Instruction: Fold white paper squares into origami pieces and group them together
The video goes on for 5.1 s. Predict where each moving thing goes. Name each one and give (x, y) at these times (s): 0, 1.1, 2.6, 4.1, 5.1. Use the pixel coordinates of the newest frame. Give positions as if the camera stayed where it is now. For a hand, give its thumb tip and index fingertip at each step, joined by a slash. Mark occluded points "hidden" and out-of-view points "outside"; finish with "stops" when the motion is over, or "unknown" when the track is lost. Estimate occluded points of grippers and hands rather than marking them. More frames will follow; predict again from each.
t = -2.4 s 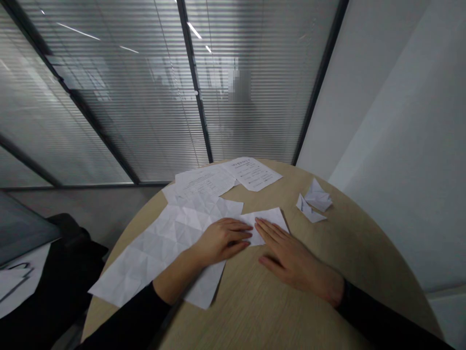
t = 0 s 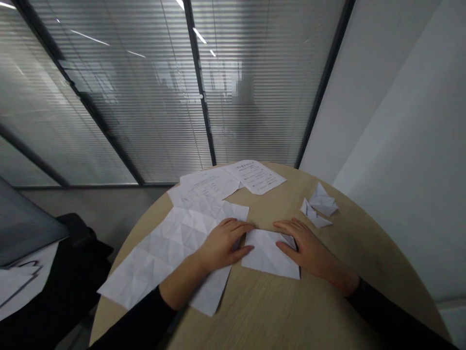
white paper sheet folded into origami: (270, 252) (264, 266) (263, 254) stops
left hand: (253, 249)/(256, 230) (242, 238)/(244, 237) (253, 252)/(261, 241) (255, 251)/(261, 251) (254, 252)/(261, 251)
right hand: (279, 241)/(273, 227) (277, 247)/(272, 229) (271, 263)/(262, 230) (279, 255)/(259, 237) (280, 275)/(265, 242)

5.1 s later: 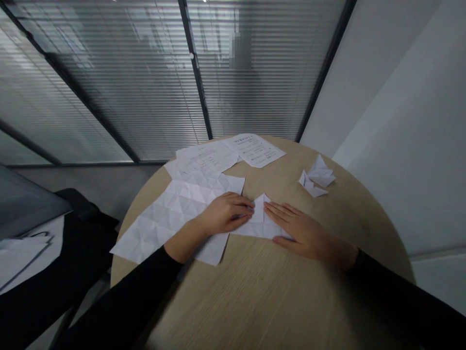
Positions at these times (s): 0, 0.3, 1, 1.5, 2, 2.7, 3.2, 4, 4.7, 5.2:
left hand: (251, 219)/(257, 217) (254, 240)/(259, 219) (250, 215)/(253, 212) (250, 217)/(253, 218) (250, 216)/(251, 218) (250, 213)/(255, 206) (243, 221)/(252, 221) (246, 209)/(250, 210) (243, 208)/(249, 197) (245, 210)/(250, 194)
right hand: (274, 237)/(261, 210) (276, 238)/(264, 211) (286, 215)/(273, 208) (271, 243)/(260, 213) (281, 227)/(273, 201) (286, 215)/(280, 208) (291, 222)/(279, 218) (287, 214)/(280, 215) (294, 210)/(281, 199) (291, 211)/(281, 198)

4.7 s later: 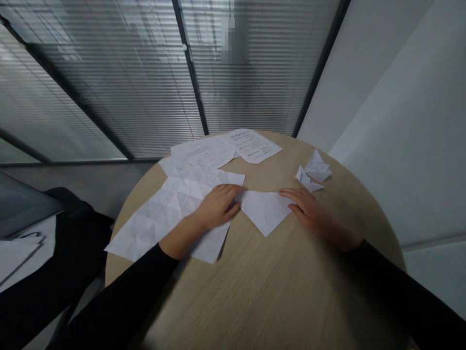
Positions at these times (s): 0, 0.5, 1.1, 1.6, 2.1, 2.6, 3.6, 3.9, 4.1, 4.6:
white paper sheet folded into origami: (265, 210) (264, 213) (263, 215) (264, 219) (264, 223) (264, 224) (268, 217) (269, 215) (271, 207) (263, 200)
left hand: (239, 204)/(246, 193) (241, 206)/(246, 190) (245, 209)/(249, 193) (243, 208)/(245, 202) (240, 218)/(241, 217) (246, 215)/(245, 209) (249, 215)/(248, 207) (248, 212)/(244, 211) (244, 203)/(243, 204) (236, 205)/(241, 211)
right hand: (290, 206)/(277, 195) (287, 207)/(278, 194) (282, 209)/(277, 193) (281, 209)/(283, 209) (288, 220)/(284, 220) (285, 221)/(286, 216) (286, 207)/(288, 205) (288, 203)/(287, 205) (294, 200)/(293, 203) (287, 211)/(281, 209)

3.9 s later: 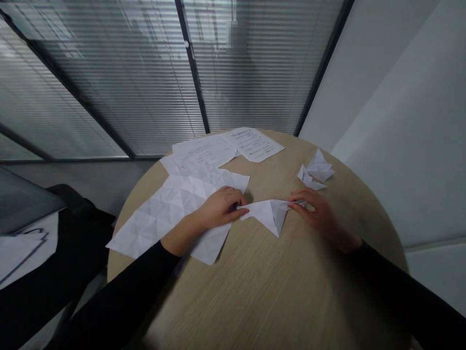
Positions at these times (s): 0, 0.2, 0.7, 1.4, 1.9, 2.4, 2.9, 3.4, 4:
white paper sheet folded into origami: (271, 214) (272, 206) (265, 199) (265, 198) (265, 198) (266, 197) (264, 193) stops
left hand: (249, 211)/(245, 209) (246, 202)/(245, 202) (238, 204)/(242, 210) (246, 205)/(247, 197) (248, 211)/(244, 212) (248, 209)/(245, 211) (244, 205)/(245, 207) (242, 202)/(247, 204) (240, 205)/(247, 207)

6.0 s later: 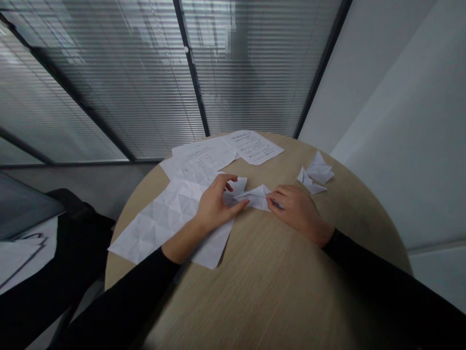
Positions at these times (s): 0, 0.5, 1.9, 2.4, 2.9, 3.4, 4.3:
white paper sheet folded into origami: (258, 197) (256, 197) (260, 203) (259, 203) (261, 205) (260, 205) (261, 215)
left hand: (247, 200)/(239, 181) (252, 203)/(243, 206) (239, 203)/(239, 203) (248, 211)/(254, 210) (249, 211)/(253, 211) (254, 217)/(255, 210) (249, 208)/(250, 206)
right hand: (269, 198)/(267, 203) (264, 198)/(261, 200) (277, 197)/(270, 196) (266, 216)/(253, 199) (269, 219)/(263, 194) (266, 224)/(257, 211) (271, 210)/(262, 198)

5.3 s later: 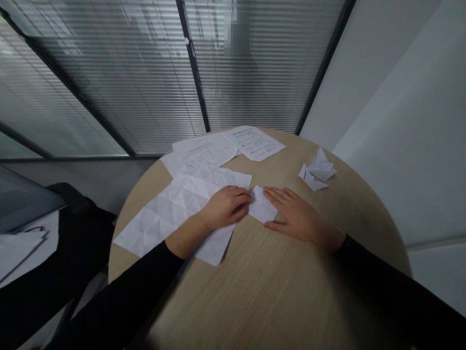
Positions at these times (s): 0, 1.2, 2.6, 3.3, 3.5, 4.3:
left hand: (247, 207)/(253, 205) (253, 202)/(252, 204) (257, 217)/(256, 203) stops
right hand: (264, 225)/(259, 192) (279, 200)/(276, 191) (265, 219)/(264, 208) (266, 217)/(263, 210) (269, 212)/(261, 207) (273, 208)/(276, 207)

